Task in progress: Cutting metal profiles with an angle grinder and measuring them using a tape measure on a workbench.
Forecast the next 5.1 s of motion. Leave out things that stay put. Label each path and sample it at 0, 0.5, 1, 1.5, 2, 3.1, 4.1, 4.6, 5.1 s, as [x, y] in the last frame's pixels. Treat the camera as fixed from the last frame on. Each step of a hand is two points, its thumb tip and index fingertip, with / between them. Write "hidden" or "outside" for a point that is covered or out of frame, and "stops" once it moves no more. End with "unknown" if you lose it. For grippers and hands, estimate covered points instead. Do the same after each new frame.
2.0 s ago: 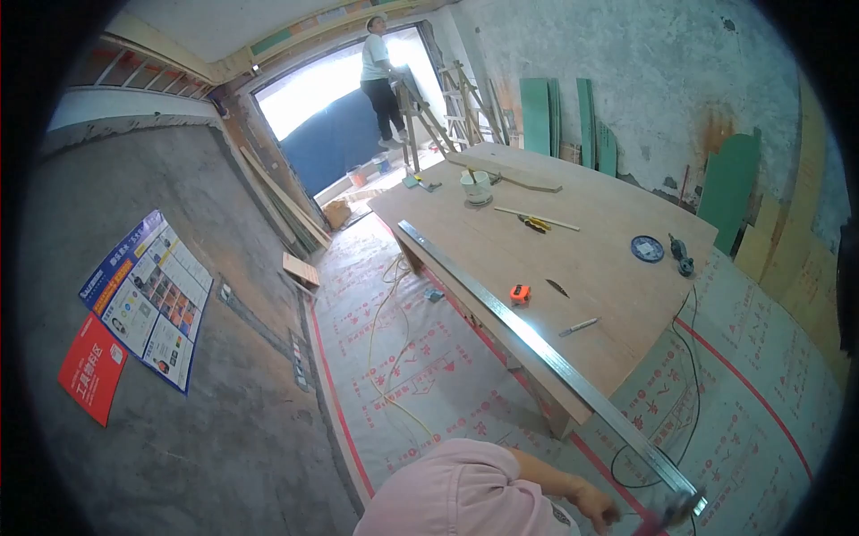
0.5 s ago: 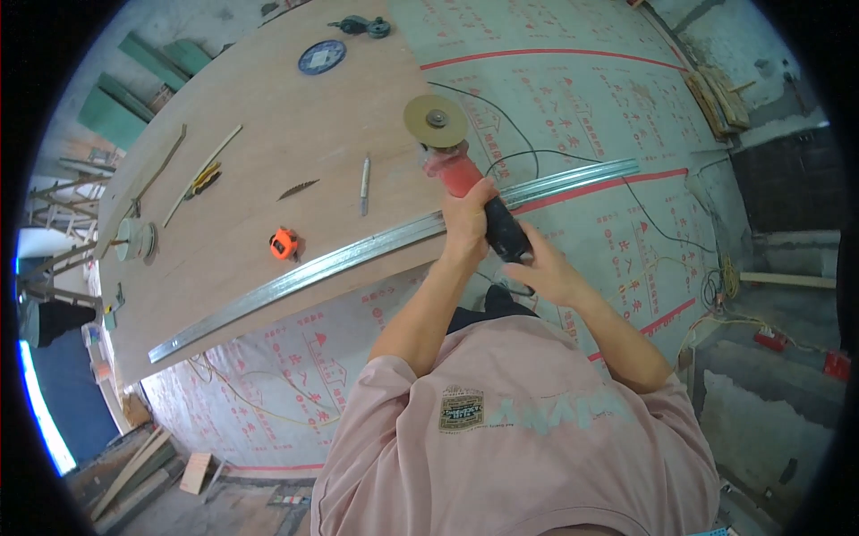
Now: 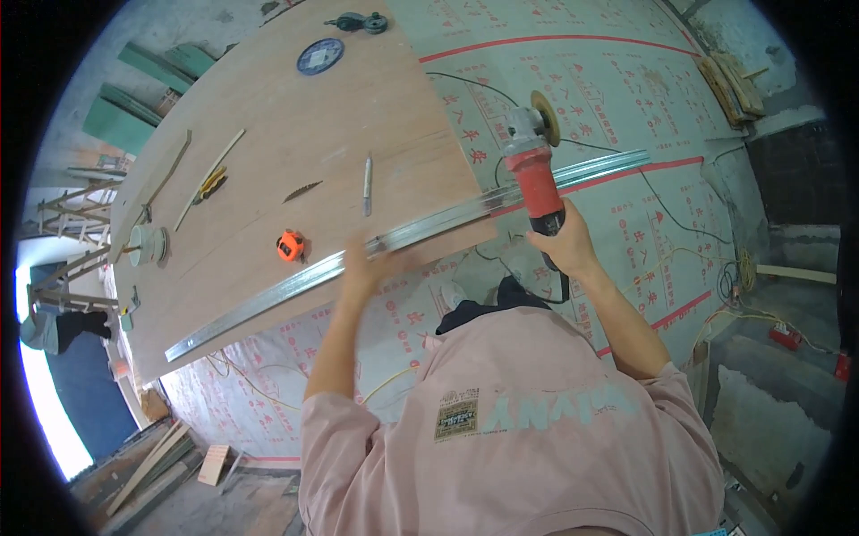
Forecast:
red and black angle grinder: [536, 177] [549, 184] [492, 208] [492, 216] [496, 217] [494, 219] [495, 219] [497, 225] [500, 223]
long silver metal profile: [400, 240] [449, 217] [494, 198] [492, 199] [490, 199] [483, 201] [477, 204] stops
left hand: [386, 252]/[366, 229] [402, 249]/[398, 226] [464, 211]/[452, 197] [474, 204]/[464, 210] [480, 207]/[468, 192] [469, 211]/[468, 191] [465, 222]/[472, 195] [467, 222]/[472, 195] [478, 222]/[475, 195]
right hand: [529, 233]/[545, 208] [543, 238]/[556, 220] [496, 254]/[512, 235] [494, 258]/[510, 242] [497, 258]/[512, 243] [496, 265]/[513, 250] [497, 266]/[514, 249] [498, 274]/[516, 256] [499, 271]/[516, 258]

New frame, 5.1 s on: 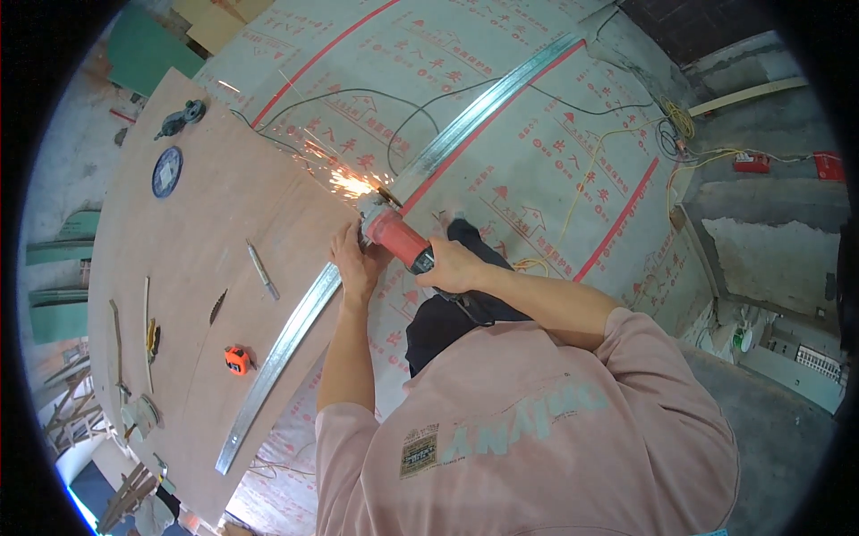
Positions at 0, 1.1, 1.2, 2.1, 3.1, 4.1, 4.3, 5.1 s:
red and black angle grinder: [396, 234] [368, 268] [355, 273] [334, 207] [228, 218] [240, 218] [248, 184] [248, 184]
long silver metal profile: [369, 230] [301, 333] stops
shorter silver metal profile: hidden [483, 191] [483, 191] [483, 191] [483, 191] [444, 144] [470, 145] [372, 286]
left hand: [378, 241]/[359, 218] [391, 281]/[388, 267] [381, 269]/[377, 267] [347, 194]/[355, 193] [229, 217]/[229, 222] [225, 221]/[224, 247] [334, 204]/[323, 201] [309, 356]/[305, 341]
right hand: [420, 283]/[431, 257] [410, 314]/[414, 273] [408, 317]/[404, 273] [426, 202]/[428, 210] [486, 223]/[487, 220] [466, 147]/[456, 137] [468, 153]/[447, 151] [474, 257]/[465, 241]

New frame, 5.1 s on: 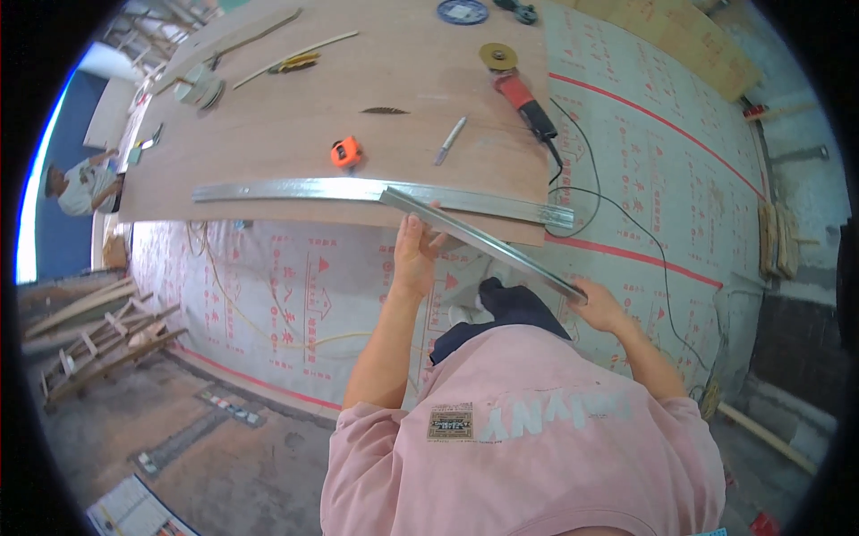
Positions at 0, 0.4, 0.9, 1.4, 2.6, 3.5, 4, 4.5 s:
red and black angle grinder: [518, 96] [518, 96] [518, 96] [518, 96] [516, 96] [656, 247] [656, 273] [647, 277]
long silver metal profile: [369, 190] [375, 199] [336, 185] [318, 171] [338, 168] stops
shorter silver metal profile: [483, 243] [495, 200] [686, 197] [651, 204] [414, 227] [436, 215] stops
left hand: [418, 219]/[424, 209] [429, 217]/[433, 191] [352, 202]/[361, 177] [334, 186]/[338, 161] [368, 225]/[376, 199] [575, 314]/[572, 315] [603, 332]/[599, 312] [595, 327]/[597, 309]
right hand: [567, 307]/[571, 293] [572, 267]/[577, 257] [657, 171]/[651, 165] [737, 177]/[701, 149] [511, 128]/[533, 112] [641, 267]/[624, 260] [649, 284]/[622, 268] [643, 283]/[617, 272]

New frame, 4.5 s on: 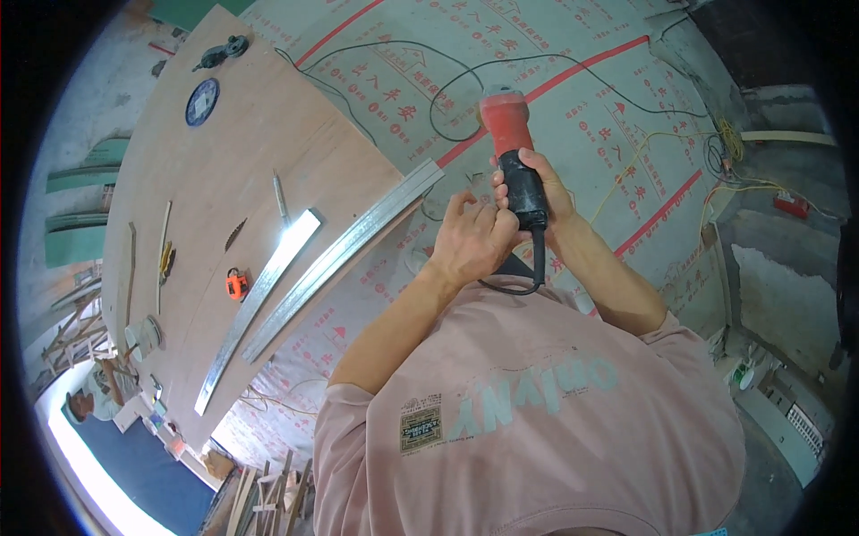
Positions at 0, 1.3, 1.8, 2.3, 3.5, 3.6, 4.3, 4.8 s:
red and black angle grinder: [513, 150] [431, 194] [434, 197] [436, 200] [446, 215] [447, 214] [442, 201] [450, 205]
left hand: [521, 234]/[504, 220] [399, 244]/[367, 202] [402, 244]/[369, 200] [402, 245]/[371, 200] [404, 244]/[371, 200] [403, 245]/[372, 201] [399, 246]/[370, 201] [391, 240]/[367, 199]
right hand: [526, 149]/[497, 159] [436, 237]/[452, 212] [439, 242]/[456, 214] [442, 245]/[459, 219] [453, 256]/[468, 229] [453, 257]/[468, 230] [448, 245]/[462, 223] [449, 252]/[464, 233]

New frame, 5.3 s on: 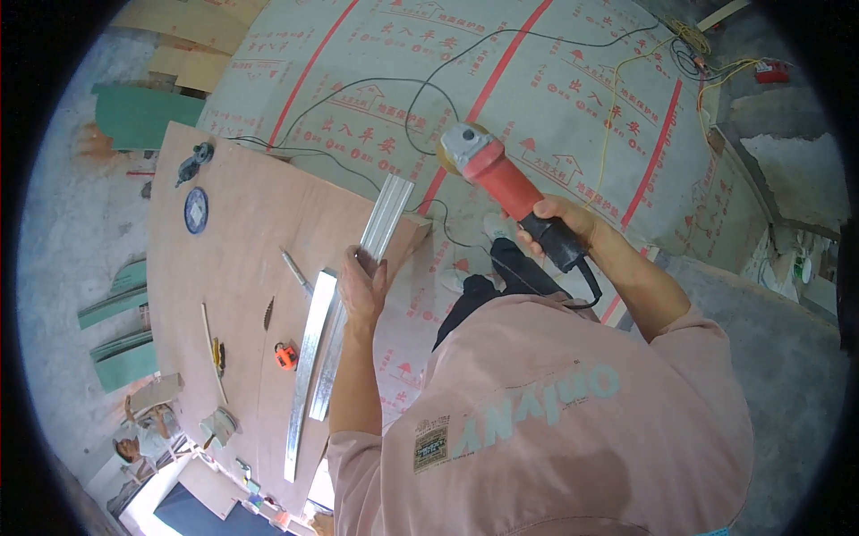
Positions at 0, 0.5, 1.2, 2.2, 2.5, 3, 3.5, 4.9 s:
red and black angle grinder: [507, 186] [471, 197] [493, 195] [486, 219] [487, 224] [499, 209] [479, 212] [482, 208]
shorter silver metal profile: [352, 288] [353, 272] [349, 269] [350, 279] [354, 278] [351, 273] [341, 259] [348, 264]
left hand: [384, 265]/[361, 248] [378, 259]/[354, 240] [370, 264]/[362, 252] [346, 248]/[370, 260] [349, 249]/[372, 262] [347, 243]/[364, 254] [346, 233]/[358, 247] [356, 243]/[379, 248]
right hand: [535, 210]/[506, 219] [508, 212]/[471, 228] [536, 218]/[488, 226] [529, 248]/[482, 244] [529, 249]/[482, 243] [541, 236]/[493, 235] [523, 241]/[481, 240] [524, 233]/[482, 238]

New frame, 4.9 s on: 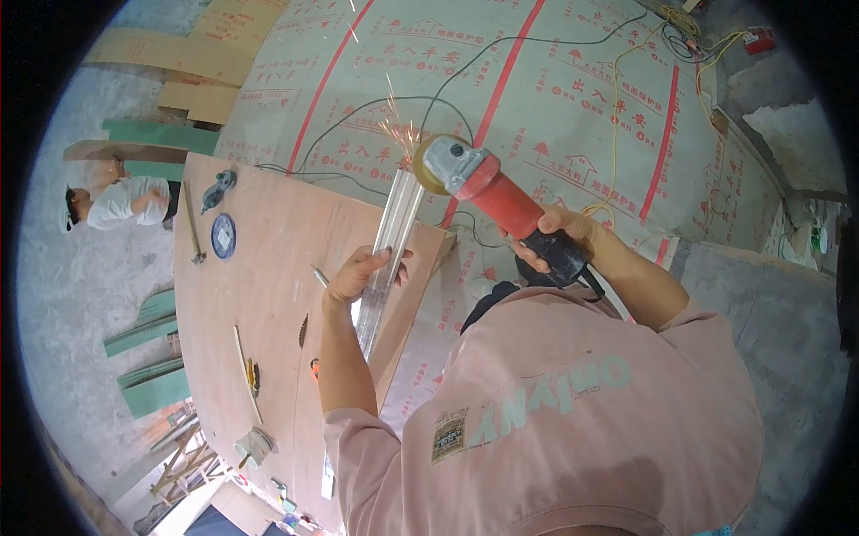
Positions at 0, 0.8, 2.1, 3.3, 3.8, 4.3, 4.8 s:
red and black angle grinder: [503, 204] [503, 165] [289, 175] [282, 224] stops
shorter silver metal profile: [380, 275] [389, 307] [403, 332] [417, 387] [411, 336] stops
white marker pen: [319, 276] [319, 276] [319, 276] [333, 291] [328, 293] [368, 346] [356, 349]
orange tape measure: [315, 368] [315, 368] [315, 368] [315, 368] [315, 368] [320, 366] [343, 375]
left hand: [387, 252]/[409, 257] [482, 255]/[471, 236] [432, 302]/[410, 284] [393, 453]/[389, 450] [392, 388]/[402, 383] [342, 358]/[323, 357] [327, 366]/[343, 356]
right hand: [545, 225]/[507, 236] [524, 188]/[509, 192] [327, 166]/[310, 147] [345, 273]/[341, 280] [337, 271]/[332, 270] [382, 321]/[371, 318] [361, 321]/[362, 315]

